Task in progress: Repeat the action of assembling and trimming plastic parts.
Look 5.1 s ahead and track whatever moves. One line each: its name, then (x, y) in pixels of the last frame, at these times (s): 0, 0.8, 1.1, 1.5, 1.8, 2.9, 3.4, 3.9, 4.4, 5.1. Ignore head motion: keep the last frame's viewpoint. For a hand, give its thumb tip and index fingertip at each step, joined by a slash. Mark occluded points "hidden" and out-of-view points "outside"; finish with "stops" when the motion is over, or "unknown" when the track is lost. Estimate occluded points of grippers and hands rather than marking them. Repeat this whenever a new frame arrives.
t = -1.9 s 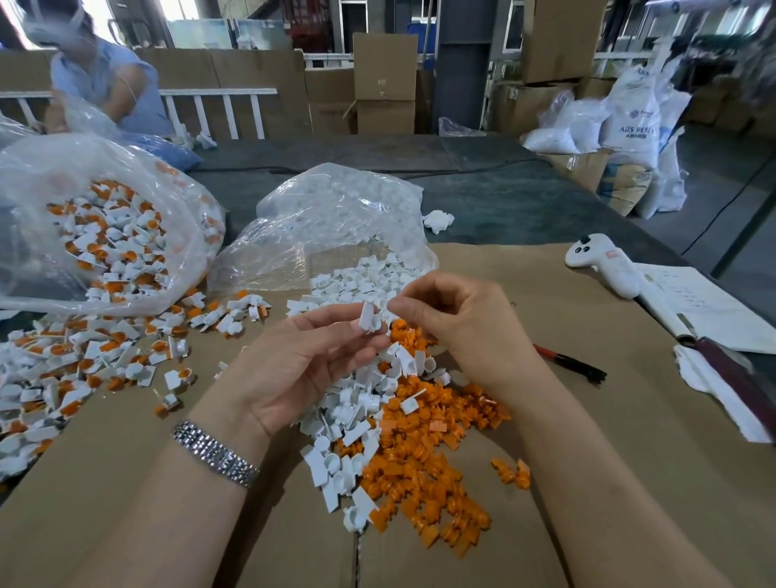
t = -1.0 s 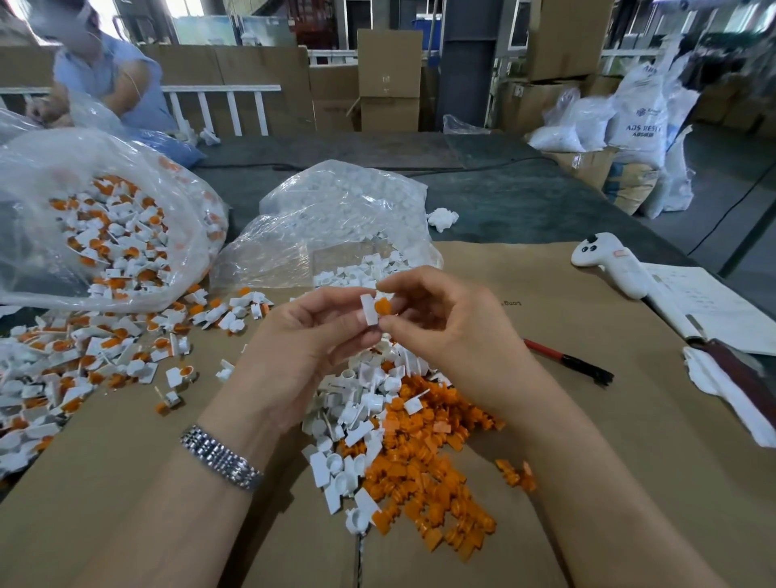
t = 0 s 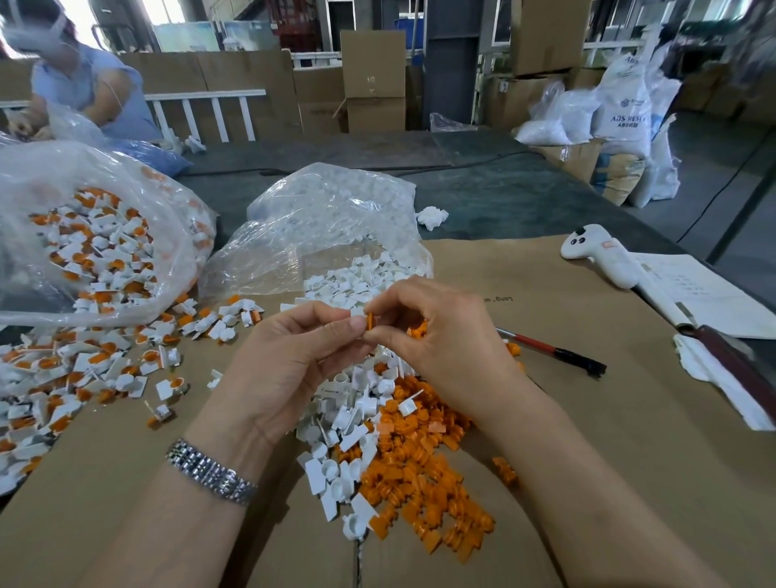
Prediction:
red and black handled cutting pliers: (533, 344) (488, 326) (451, 307) (390, 329) (378, 330) (490, 317) (549, 350) stops
white plastic clip: (359, 316) (339, 310) (335, 303) (334, 299) (332, 298) hidden hidden hidden hidden hidden
orange plastic insert: (370, 320) (347, 304) (343, 294) (342, 293) (340, 291) hidden hidden hidden hidden hidden
white plastic clip: hidden hidden hidden hidden hidden hidden hidden hidden (368, 379) (376, 328)
left hand: (361, 331)/(358, 326) (342, 309)/(340, 302) (337, 297)/(337, 293) (337, 297)/(333, 296) (335, 296)/(333, 300) (289, 322)/(296, 319) (353, 394)/(355, 364) (353, 407)/(354, 383) (380, 385)/(372, 377) (369, 337)/(376, 311)
right hand: (366, 329)/(369, 312) (483, 344)/(505, 350) (438, 322)/(437, 343) (375, 336)/(396, 373) (358, 332)/(390, 378) (468, 331)/(506, 321) (461, 331)/(465, 320) (429, 391)/(423, 376) (436, 329)/(430, 326) (399, 310)/(395, 309)

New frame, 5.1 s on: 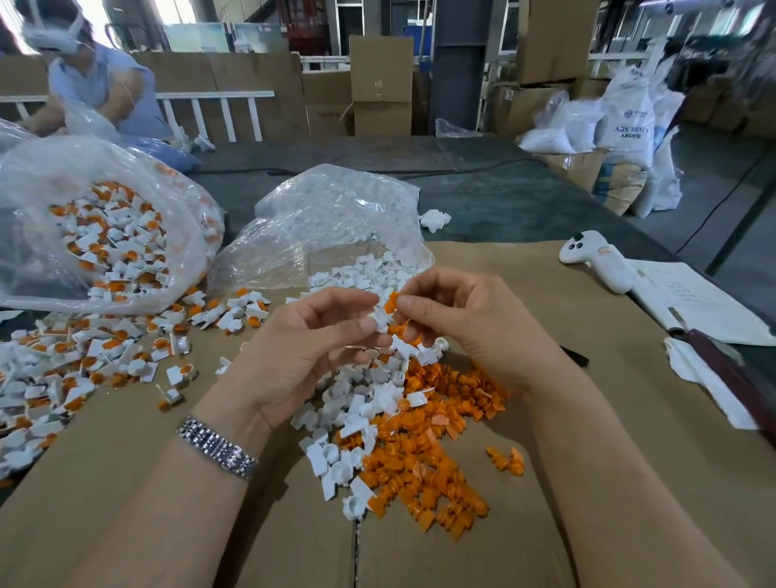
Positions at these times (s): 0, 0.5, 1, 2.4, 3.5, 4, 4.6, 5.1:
red and black handled cutting pliers: (574, 356) (574, 356) (574, 356) (574, 356) (480, 322) (405, 306) (349, 320) (429, 279)
white plastic clip: (380, 320) (371, 302) (368, 312) (370, 308) (350, 307) (337, 293) (331, 293) hidden
orange plastic insert: (393, 301) (383, 308) (378, 317) (383, 305) (358, 300) (343, 282) (336, 286) hidden
left hand: (373, 328)/(380, 304) (385, 321)/(369, 287) (384, 326)/(377, 303) (376, 313)/(379, 289) (354, 301)/(349, 296) (338, 284)/(333, 280) (335, 291)/(329, 293) (260, 290)/(266, 284)
right hand: (402, 303)/(398, 303) (393, 308)/(389, 311) (386, 314)/(384, 317) (384, 317)/(380, 293) (473, 339)/(502, 341) (408, 324)/(409, 350) (353, 325)/(383, 367) (423, 287)/(441, 318)

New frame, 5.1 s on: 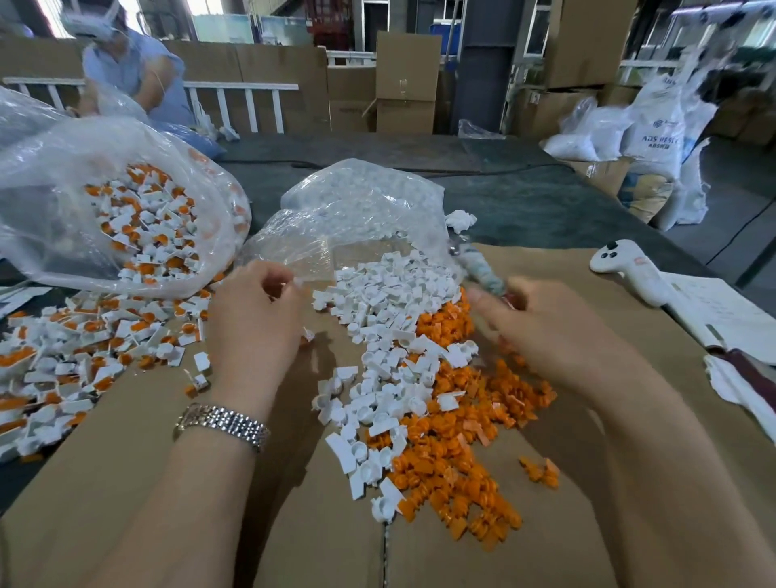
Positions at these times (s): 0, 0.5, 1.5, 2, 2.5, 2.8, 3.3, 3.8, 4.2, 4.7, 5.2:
red and black handled cutting pliers: (491, 279) (527, 325) (637, 381) stops
white plastic clip: hidden hidden (381, 367) (410, 317) (422, 303) (417, 308) (418, 315) (412, 305) (410, 307) (404, 314) (406, 317)
orange plastic insert: hidden hidden hidden (426, 326) (435, 297) (424, 316) (424, 311) (424, 305) (421, 305) (416, 315) (414, 313)
left hand: (293, 280)/(298, 275) (362, 374)/(362, 370) (379, 364)/(385, 363) (407, 331)/(409, 314) (415, 319)/(416, 300) (414, 325)/(417, 312) (431, 330)/(430, 305) (425, 320)/(423, 288) (413, 322)/(411, 313) (418, 322)/(410, 332) (419, 322)/(408, 329)
right hand: (462, 287)/(478, 321) (499, 333)/(535, 336) (455, 346)/(457, 344) (425, 331)/(424, 321) (445, 301)/(434, 288) (434, 315)/(426, 309) (428, 309)/(426, 302) (430, 315)/(424, 292) (425, 313)/(422, 289) (421, 322)/(413, 301) (428, 315)/(421, 283)

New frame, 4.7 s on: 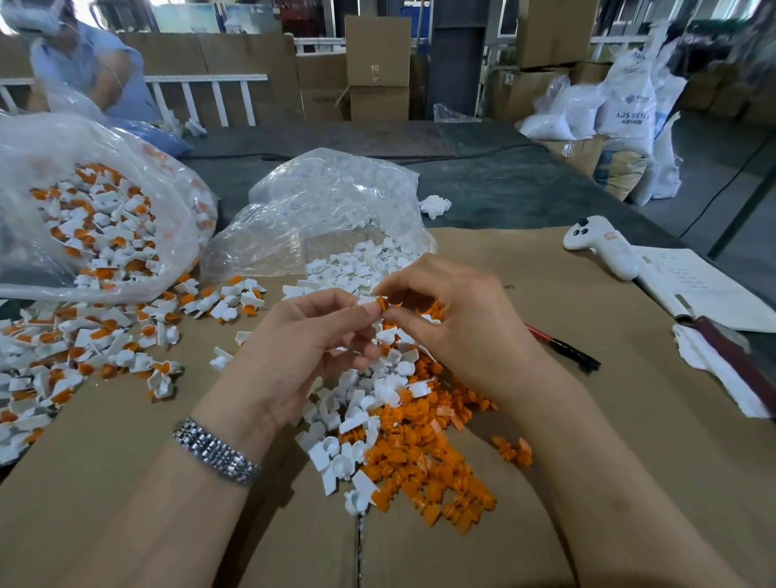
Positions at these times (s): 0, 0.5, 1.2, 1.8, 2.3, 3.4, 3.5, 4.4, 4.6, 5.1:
red and black handled cutting pliers: (552, 342) (552, 342) (491, 270) (408, 315) (417, 316) (472, 306) (474, 304) (566, 345) stops
white plastic clip: (367, 303) (368, 306) (353, 284) (349, 284) (344, 278) hidden hidden hidden hidden hidden
orange plastic insert: (381, 303) (376, 301) (363, 279) (358, 279) (360, 278) hidden hidden hidden hidden hidden
white plastic clip: hidden hidden hidden hidden hidden hidden (326, 330) (374, 309) (377, 311) (382, 316)
left hand: (381, 310)/(375, 321) (380, 310)/(372, 318) (365, 286)/(364, 297) (356, 286)/(357, 298) (344, 274)/(354, 299) (336, 333)/(334, 328) (331, 322)/(331, 317) (367, 315)/(382, 300) (372, 315)/(390, 296) (374, 318)/(388, 303)
right hand: (386, 310)/(377, 289) (393, 302)/(385, 270) (466, 280)/(475, 303) (386, 318)/(421, 359) (390, 320)/(411, 356) (451, 316)/(490, 311) (453, 308)/(482, 296) (409, 300)/(403, 290) (400, 304)/(395, 296) (385, 311)/(393, 308)

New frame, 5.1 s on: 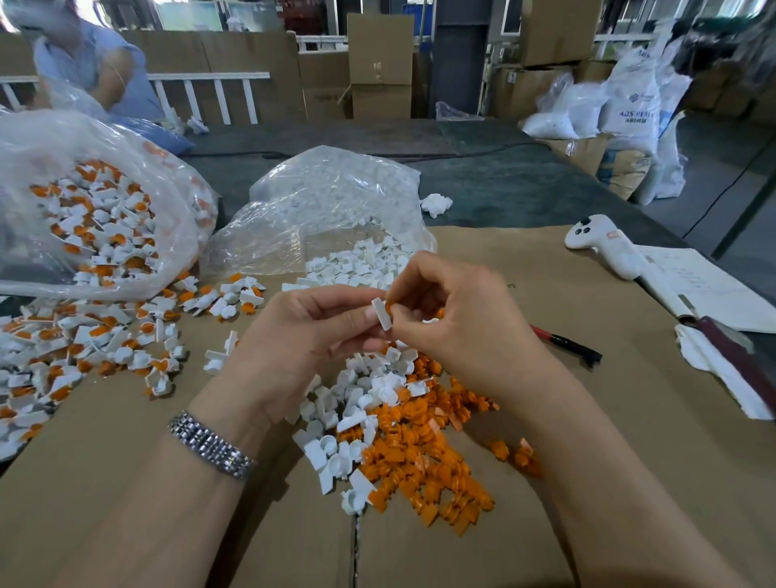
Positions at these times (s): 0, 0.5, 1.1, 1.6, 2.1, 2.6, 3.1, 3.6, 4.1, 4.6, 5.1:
red and black handled cutting pliers: (560, 342) (560, 342) (560, 342) (560, 342) (478, 319) (438, 278) (372, 306) (349, 305) (506, 304) (493, 318) (590, 367)
white plastic clip: (381, 314) (374, 303) (374, 297) (371, 302) (352, 290) (329, 268) (328, 272) (326, 272) hidden hidden hidden
orange plastic insert: (389, 309) (389, 299) (384, 300) (382, 305) (360, 287) (339, 266) (338, 268) (333, 264) hidden hidden hidden
left hand: (373, 316)/(387, 301) (370, 306)/(381, 299) (372, 298)/(381, 297) (376, 310)/(377, 308) (355, 286)/(353, 280) (335, 269)/(333, 263) (334, 272)/(327, 270) (321, 266)/(326, 270) (198, 292)/(201, 279) (224, 331)/(245, 330) (348, 365)/(348, 345)
right hand: (384, 309)/(392, 306) (389, 316)/(385, 293) (380, 307)/(388, 291) (375, 315)/(381, 299) (466, 338)/(503, 333) (430, 302)/(429, 316) (372, 314)/(392, 353) (356, 310)/(385, 350) (486, 317)/(524, 317) (462, 327)/(503, 315) (439, 356)/(443, 345)

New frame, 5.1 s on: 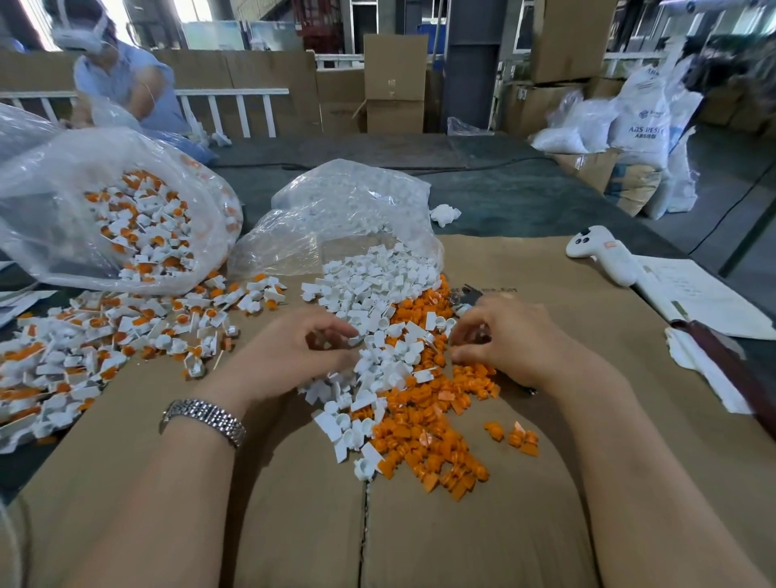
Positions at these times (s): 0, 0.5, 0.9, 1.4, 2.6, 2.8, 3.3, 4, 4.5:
red and black handled cutting pliers: (470, 298) (470, 298) (470, 298) (470, 298) (470, 298) (470, 298) (485, 318) (431, 313) (409, 313)
white plastic clip: hidden (375, 352) (377, 328) (388, 312) (387, 314) (385, 315) (379, 308) (362, 285) (362, 295)
orange plastic insert: hidden hidden hidden (400, 313) (399, 313) (396, 315) (385, 300) (370, 280) (369, 290)
left hand: (361, 354)/(361, 338) (377, 355)/(378, 347) (372, 327)/(374, 319) (389, 321)/(395, 302) (396, 315)/(391, 309) (390, 319)/(385, 315) (378, 306)/(377, 301) (365, 285)/(363, 283) (365, 296)/(362, 296)
right hand: (443, 349)/(448, 340) (446, 312)/(442, 306) (428, 301)/(422, 295) (411, 312)/(403, 301) (400, 321)/(397, 301) (394, 326)/(394, 300) (470, 334)/(501, 334) (407, 319)/(438, 341) (377, 319)/(413, 347)

